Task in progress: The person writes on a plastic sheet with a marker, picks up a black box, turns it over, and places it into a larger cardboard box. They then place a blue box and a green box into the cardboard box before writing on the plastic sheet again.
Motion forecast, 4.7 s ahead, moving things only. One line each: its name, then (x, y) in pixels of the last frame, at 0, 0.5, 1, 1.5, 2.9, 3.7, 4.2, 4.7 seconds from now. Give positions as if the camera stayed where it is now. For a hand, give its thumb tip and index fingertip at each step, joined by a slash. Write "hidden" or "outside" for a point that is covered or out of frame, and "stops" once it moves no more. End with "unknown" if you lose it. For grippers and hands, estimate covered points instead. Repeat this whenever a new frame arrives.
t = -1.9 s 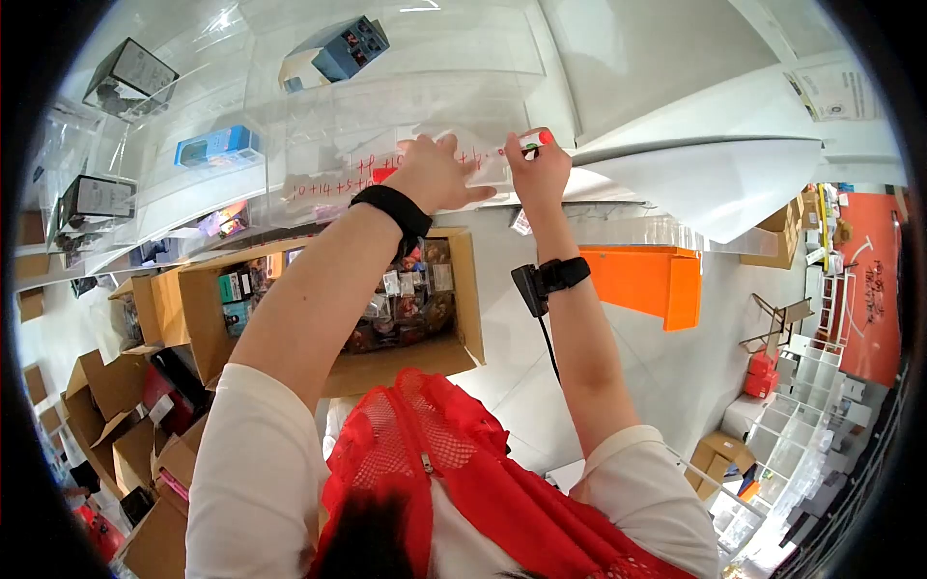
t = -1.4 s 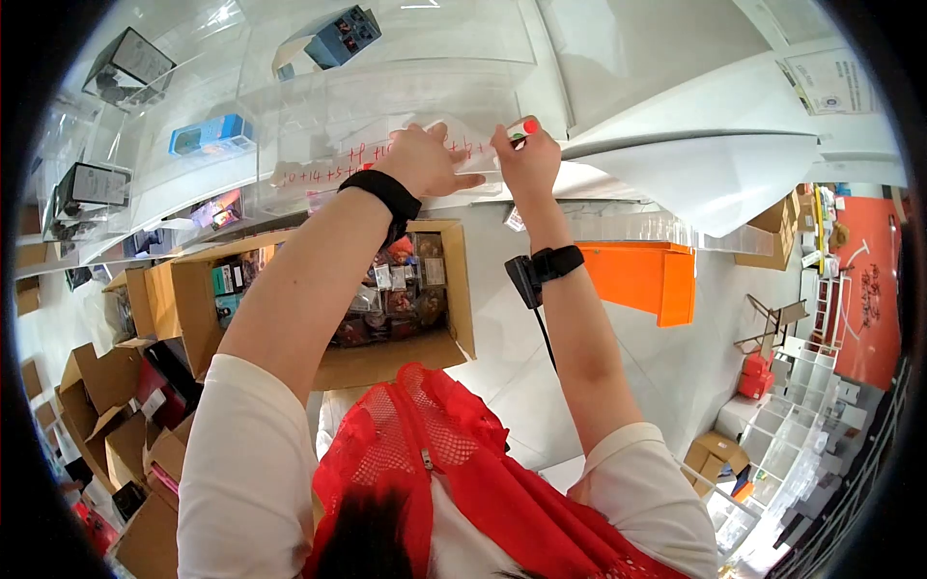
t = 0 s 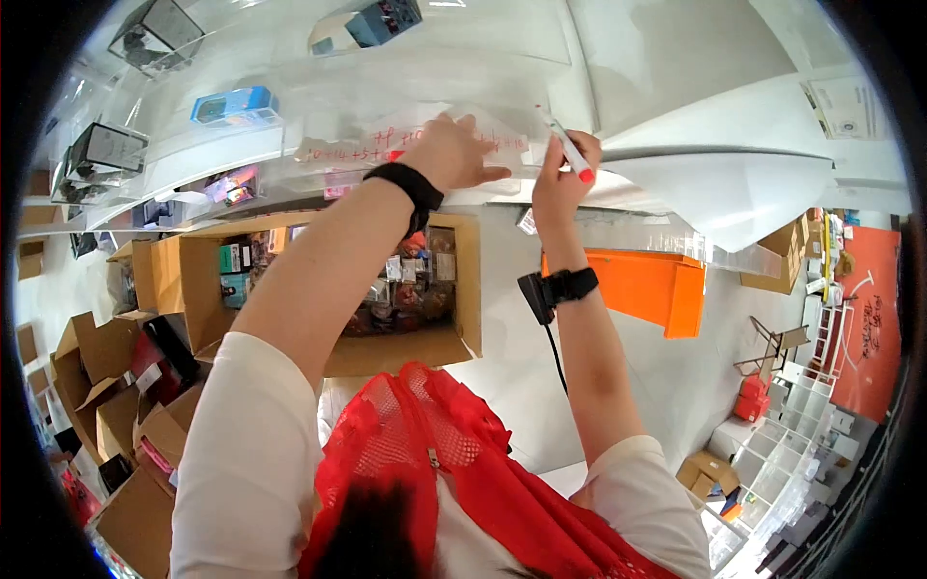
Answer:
white marker with red end: (568, 148) (458, 114) (438, 135) stops
black and white figure box: (156, 35) (156, 35) (156, 35) (156, 35) (84, 122) (164, 436) (202, 509) (172, 500)
left hand: (503, 176)/(484, 143) (313, 319)/(314, 280) (267, 394)/(262, 365) (152, 337)/(145, 311) (102, 348)/(109, 342) (117, 410)/(154, 419) (172, 505)/(196, 466) (158, 527)/(160, 466)
right hand: (551, 138)/(563, 134) (468, 118)/(476, 111) (463, 146)/(466, 130) (444, 118)/(447, 92) unknown

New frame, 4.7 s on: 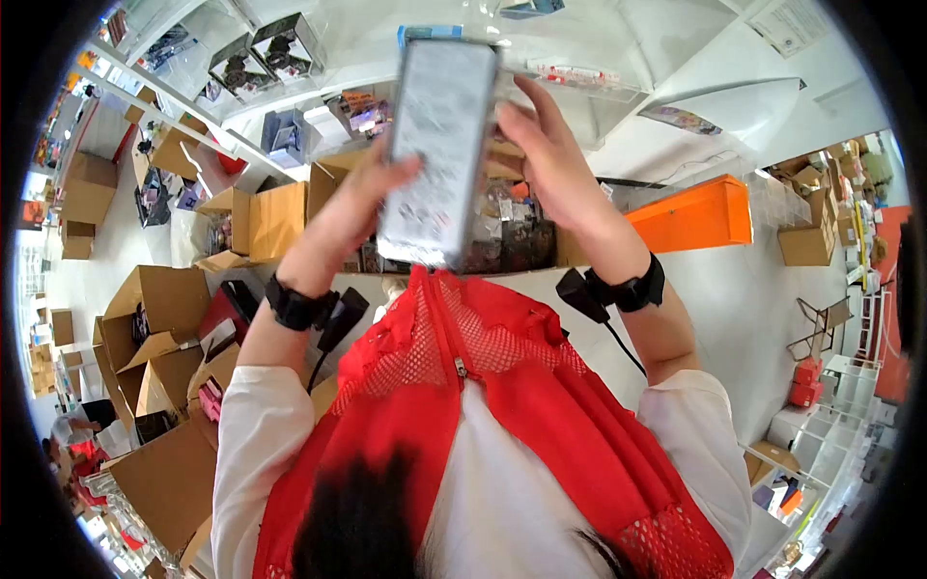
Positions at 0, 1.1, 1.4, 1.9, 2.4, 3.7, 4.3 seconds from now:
white marker with red end: (568, 69) (568, 69) (568, 69) (568, 69) (568, 69) (599, 48) (560, 53)
black and white figure box: (439, 152) (458, 244) (464, 257) (454, 266) stops
left hand: (414, 156)/(422, 142) (348, 234)/(353, 235) (348, 254)/(351, 256) (357, 248)/(360, 249) (378, 164)/(384, 155) (555, 77)/(546, 81) (554, 80)/(542, 83)
right hand: (502, 109)/(513, 82) (471, 241)/(460, 231) (470, 253)/(470, 241) (465, 262)/(477, 248) (507, 144)/(509, 137) (591, 49)/(590, 49) (548, 55)/(556, 58)

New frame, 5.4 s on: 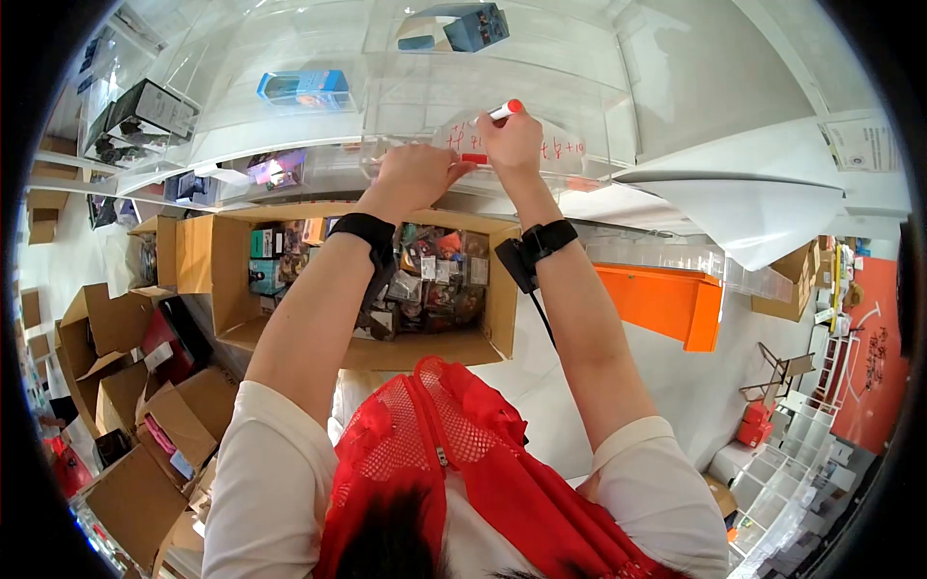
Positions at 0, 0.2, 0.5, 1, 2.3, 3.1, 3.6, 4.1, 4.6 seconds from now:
white marker with red end: (501, 111) (501, 111) (509, 110) (508, 110) (489, 123) (478, 114) stops
black and white figure box: (151, 114) (151, 114) (151, 114) (151, 114) (138, 120) (59, 211) (99, 287) (170, 344) (138, 348)
left hand: (470, 168)/(449, 166) (470, 168)/(448, 167) (470, 169)/(448, 169) (470, 168)/(450, 167) (134, 140)/(124, 96) unknown
right hand: (481, 116)/(497, 115) (481, 115)/(497, 114) (487, 112)/(502, 114) (488, 113)/(504, 115) (503, 126)/(501, 116) (105, 305)/(125, 219) (105, 373)/(111, 312) (205, 438)/(215, 370) (495, 446)/(498, 408)

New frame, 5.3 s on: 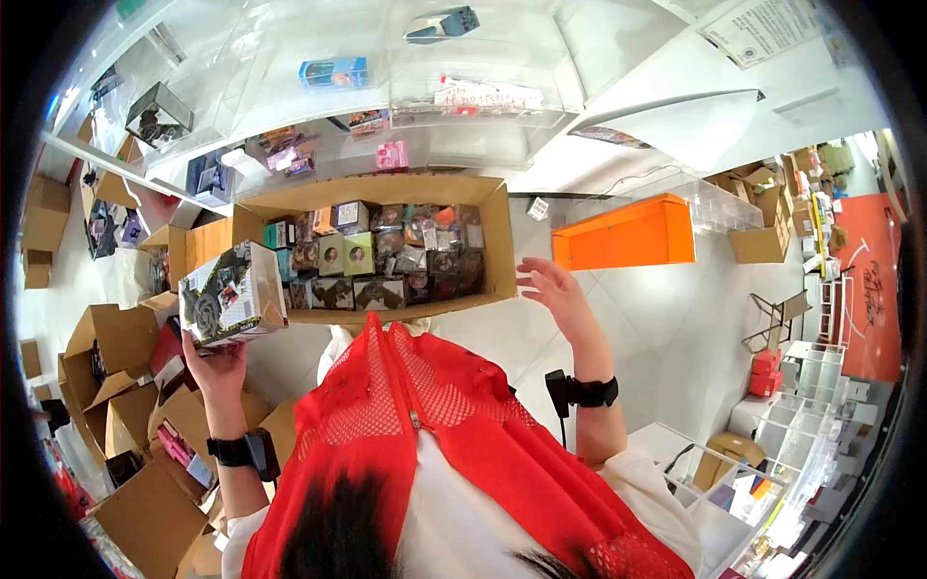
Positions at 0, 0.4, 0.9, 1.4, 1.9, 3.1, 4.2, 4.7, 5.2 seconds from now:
black and white figure box: (233, 294) (248, 276) (248, 292) (232, 314) (233, 306) (386, 245) (383, 224) stops
left hand: (184, 326)/(203, 311) (194, 308)/(216, 295) (197, 312)/(220, 307) (191, 334)/(208, 334) (186, 322)/(202, 309) (294, 285)/(301, 285) (291, 273)/(295, 272) (174, 268)/(177, 261) (146, 123)/(132, 91)

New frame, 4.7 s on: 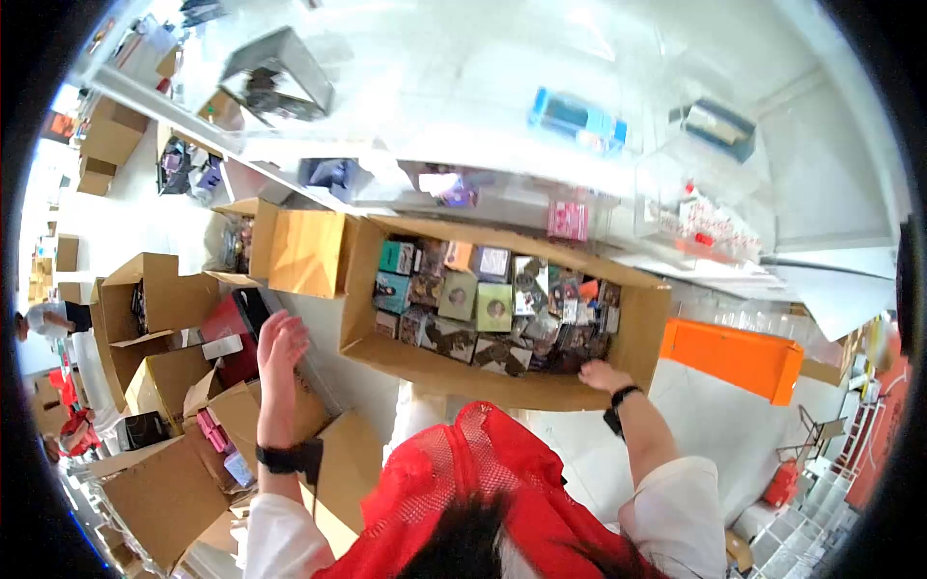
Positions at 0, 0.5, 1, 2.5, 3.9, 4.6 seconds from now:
black and white figure box: (277, 78) (269, 76) (253, 81) (548, 333) (573, 287) (566, 290)
left hand: (284, 329)/(287, 312) (256, 86)/(238, 30) (216, 112)/(190, 69) (489, 341)/(484, 324) (539, 314)/(547, 295) (532, 319)/(544, 298)
right hand: (578, 376)/(587, 376) (537, 473)/(538, 474) (524, 474)/(526, 478) (566, 335)/(575, 326) (556, 317)/(566, 299) (556, 326)/(566, 298)

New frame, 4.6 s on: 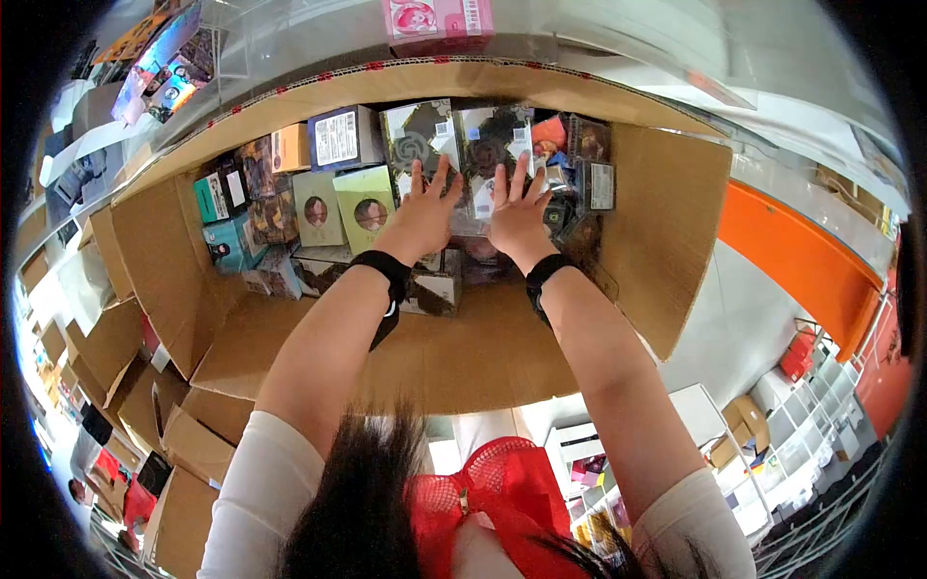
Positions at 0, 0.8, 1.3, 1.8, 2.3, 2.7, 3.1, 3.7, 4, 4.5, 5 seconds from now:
black and white figure box: (497, 152) (510, 171) stops
left hand: (440, 224)/(456, 177) (241, 459)/(241, 408) unknown
right hand: (495, 219)/(502, 164) (623, 431)/(625, 416) unknown

